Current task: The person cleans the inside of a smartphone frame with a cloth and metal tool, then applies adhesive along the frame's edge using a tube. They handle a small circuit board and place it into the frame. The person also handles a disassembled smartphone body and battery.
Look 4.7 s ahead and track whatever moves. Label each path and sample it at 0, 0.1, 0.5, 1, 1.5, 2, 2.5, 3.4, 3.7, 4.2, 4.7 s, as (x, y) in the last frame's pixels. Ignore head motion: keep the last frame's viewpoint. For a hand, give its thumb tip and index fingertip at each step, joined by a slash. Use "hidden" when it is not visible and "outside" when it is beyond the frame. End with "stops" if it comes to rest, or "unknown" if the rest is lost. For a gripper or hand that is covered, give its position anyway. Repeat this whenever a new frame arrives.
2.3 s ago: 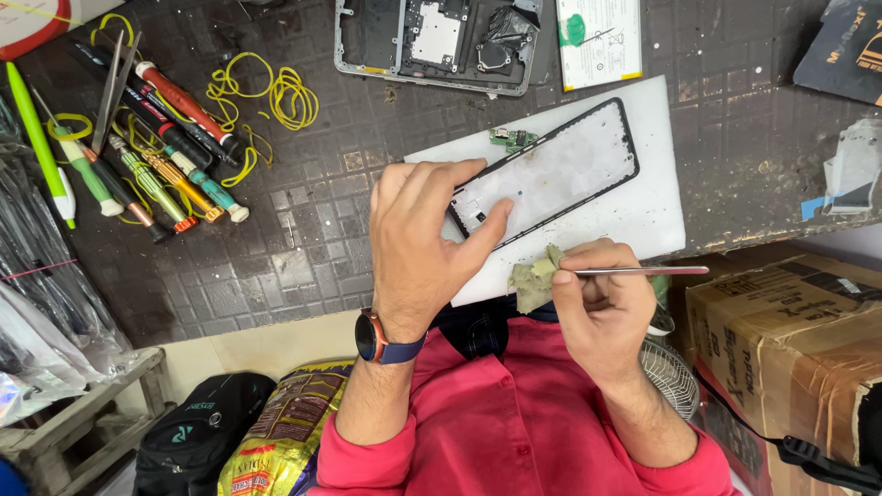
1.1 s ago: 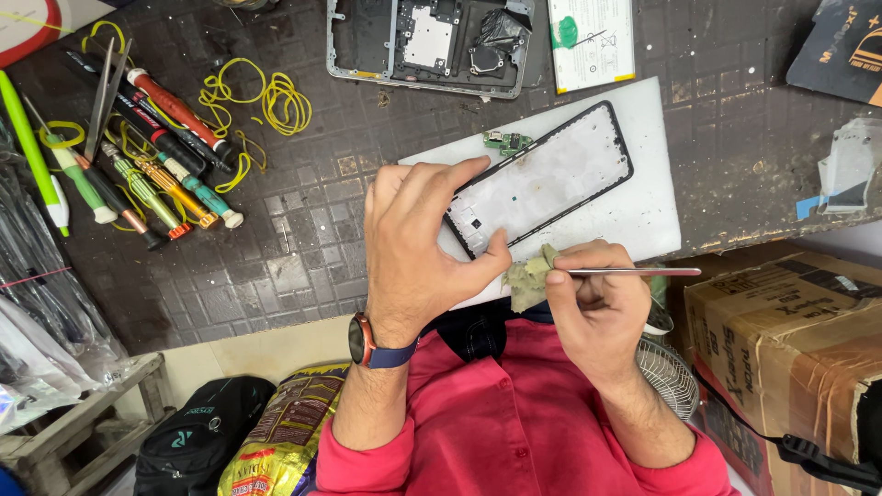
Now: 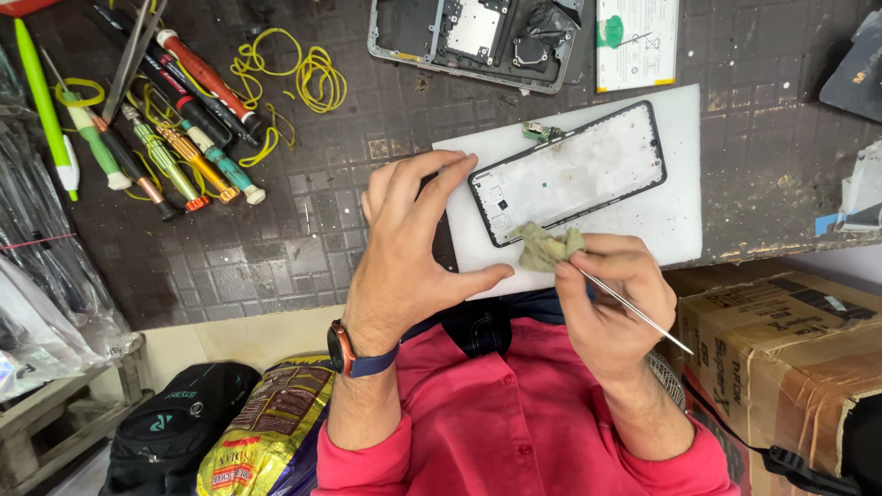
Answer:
green cleaning cloth: (547, 247) (535, 236) (506, 243) (540, 245) (524, 239) (510, 235) (507, 229) (503, 236) (519, 240) (508, 237) (505, 231)
long metal tweezers: (631, 307) (616, 295) (587, 305) (633, 288) (612, 218) (593, 234) (571, 210) (583, 238) (626, 226) (581, 225) (576, 222)
left hand: (502, 272)/(471, 163) (495, 266)/(473, 166) (482, 251)/(469, 166) (489, 253)/(474, 169) (489, 229)/(479, 167) (492, 220)/(476, 168) (480, 210)/(472, 167) stops
right hand: (563, 261)/(585, 259) (550, 251)/(570, 248) (515, 261)/(526, 251) (557, 256)/(572, 251) (547, 231)/(546, 222) (525, 239)/(528, 229) (521, 229)/(523, 220) (522, 241)/(525, 235) (535, 234)/(543, 225) (529, 240)/(531, 234) (527, 242)/(529, 231)

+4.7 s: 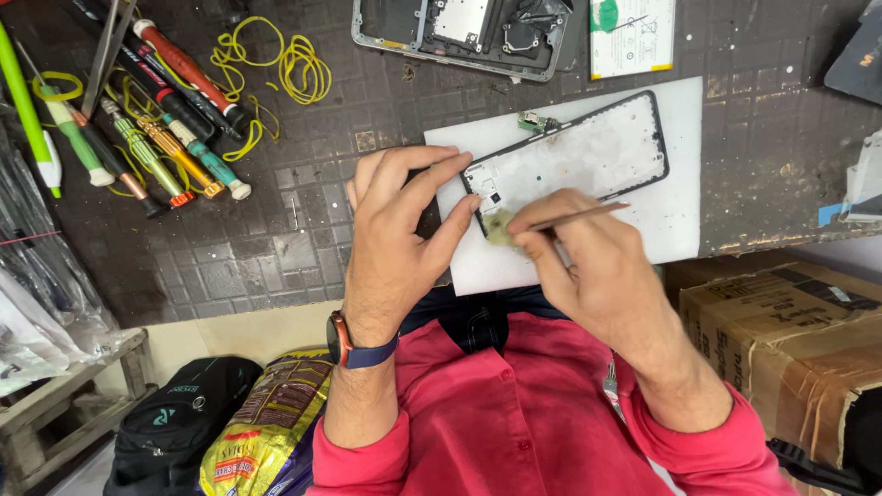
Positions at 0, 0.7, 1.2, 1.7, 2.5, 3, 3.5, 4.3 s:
black-rimmed smartphone frame: (565, 164) (561, 162) (564, 166) (566, 166) (563, 167) (559, 168) (566, 173) (590, 202)
green cleaning cloth: (499, 226) (496, 224) (494, 230) (493, 233) (731, 187) (735, 206) (787, 190) (843, 137)
long metal tweezers: (572, 216) (540, 248) (566, 226) (571, 257) (849, 207) (876, 151) outside (732, 156)
left hand: (475, 204)/(466, 159) (473, 203)/(464, 159) (475, 207)/(466, 162) (475, 206)/(466, 160) (511, 244)/(472, 156) (511, 241)/(471, 152) (507, 242)/(484, 161) (507, 237)/(506, 220)
right hand: (522, 237)/(524, 225) (518, 247)/(514, 237) (515, 242)/(517, 228) (508, 251)/(514, 239) (767, 194)/(783, 192) (798, 178)/(781, 172) (829, 208)/(808, 196) (682, 182)/(696, 137)

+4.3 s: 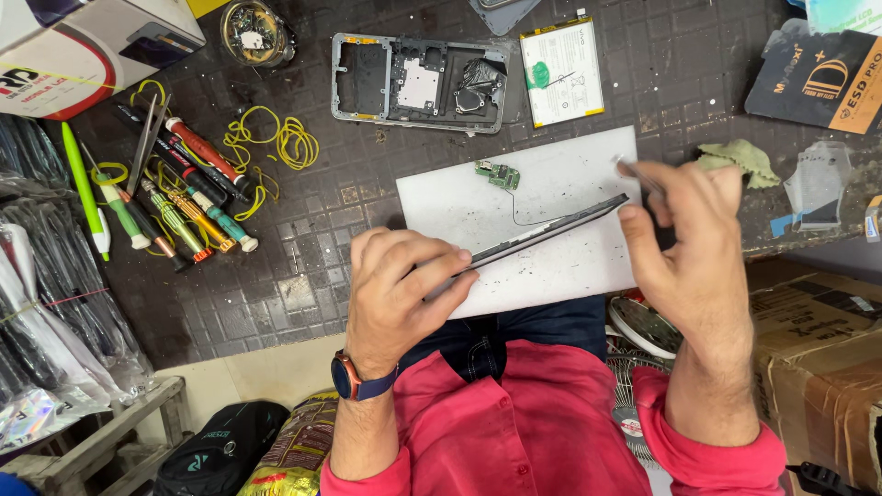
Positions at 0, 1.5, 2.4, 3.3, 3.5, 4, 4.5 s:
black-rimmed smartphone frame: (537, 234) (520, 233) stops
long metal tweezers: (648, 183) (621, 221) (690, 76) stops
left hand: (473, 270)/(462, 256) (484, 285)/(450, 205) (482, 288)/(453, 209) stops
right hand: (626, 208)/(630, 168) (603, 229)/(623, 198) (582, 99)/(580, 72) (619, 51)/(620, 59) (625, 48)/(622, 55) (584, 79)/(575, 80) (570, 87)/(588, 80)

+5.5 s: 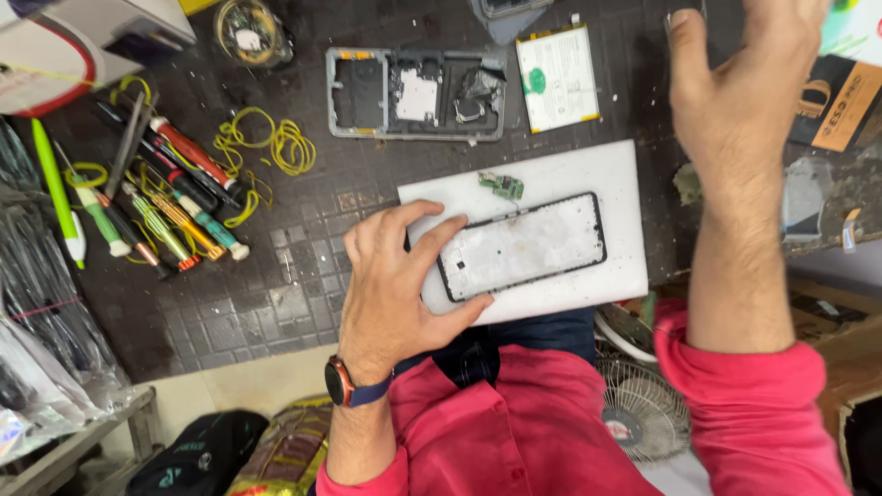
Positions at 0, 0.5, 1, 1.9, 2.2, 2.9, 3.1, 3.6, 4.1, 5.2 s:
black-rimmed smartphone frame: (521, 247) (521, 247) (521, 247) (521, 247) (521, 247) (521, 247) (521, 247) (521, 247) (521, 247) (534, 269)
blue T-7000 adhesive tube: hidden hidden (809, 73) (548, 473) (528, 421) (531, 406) (545, 426) (672, 367) (860, 243) (748, 252)
small white tube cap: hidden hidden hidden (476, 426) (484, 415) (499, 395) (504, 408) (426, 300) (347, 192) (347, 192)
left hand: (487, 298)/(462, 220) (488, 300)/(461, 220) (491, 308)/(447, 219) (483, 447)/(498, 418) (480, 401)/(496, 403) (519, 403)/(513, 382) (516, 414)/(511, 398) (417, 359)/(401, 356) (397, 221)/(360, 186) (557, 302)/(542, 237)

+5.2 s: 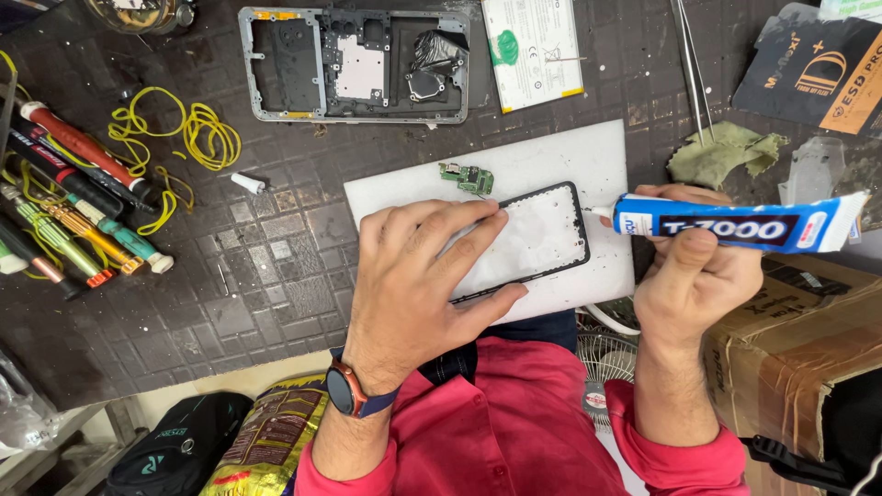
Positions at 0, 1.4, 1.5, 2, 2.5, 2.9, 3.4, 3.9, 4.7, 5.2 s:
blue T-7000 adhesive tube: (733, 223) (722, 222) (723, 222) (735, 224) (821, 185) (833, 179) (737, 244) (725, 240) (724, 244) (775, 280)
right hand: (699, 238)/(668, 201) (683, 219)/(665, 197) (684, 217)/(664, 196) (690, 215)/(667, 197) (846, 217)/(807, 170) (852, 209)/(825, 172) (702, 253)/(682, 241) (681, 240)/(671, 227) (677, 247)/(673, 229) (778, 290)/(735, 296)

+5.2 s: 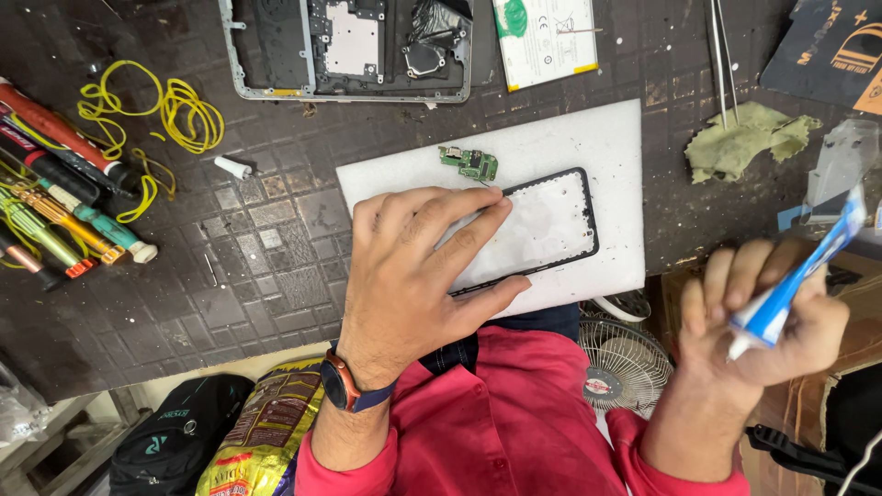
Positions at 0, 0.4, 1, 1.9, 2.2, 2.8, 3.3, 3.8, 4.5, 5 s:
black-rimmed smartphone frame: (496, 240) (498, 244) (494, 270) stops
blue T-7000 adhesive tube: (797, 278) (703, 382) (519, 375) (292, 469) (348, 447) (508, 462) (509, 460) (506, 462) (496, 474) (445, 465)
small white tube cap: (233, 167) (233, 167) (233, 167) hidden hidden (596, 448) (594, 456) (590, 495) outside outside
left hand: (520, 281)/(498, 209) (521, 283)/(505, 222) (554, 433)/(554, 426) outside/(282, 417) outside/(386, 381) outside/(541, 407) outside/(540, 409) outside/(537, 410) outside/(514, 418) (479, 476)/(462, 407)
right hand: (799, 289)/(752, 293) (722, 393)/(703, 372) (541, 358)/(493, 326) (245, 207)/(200, 190) (270, 266)/(236, 254) (628, 483)/(628, 462) (620, 486)/(622, 469) outside outside outside

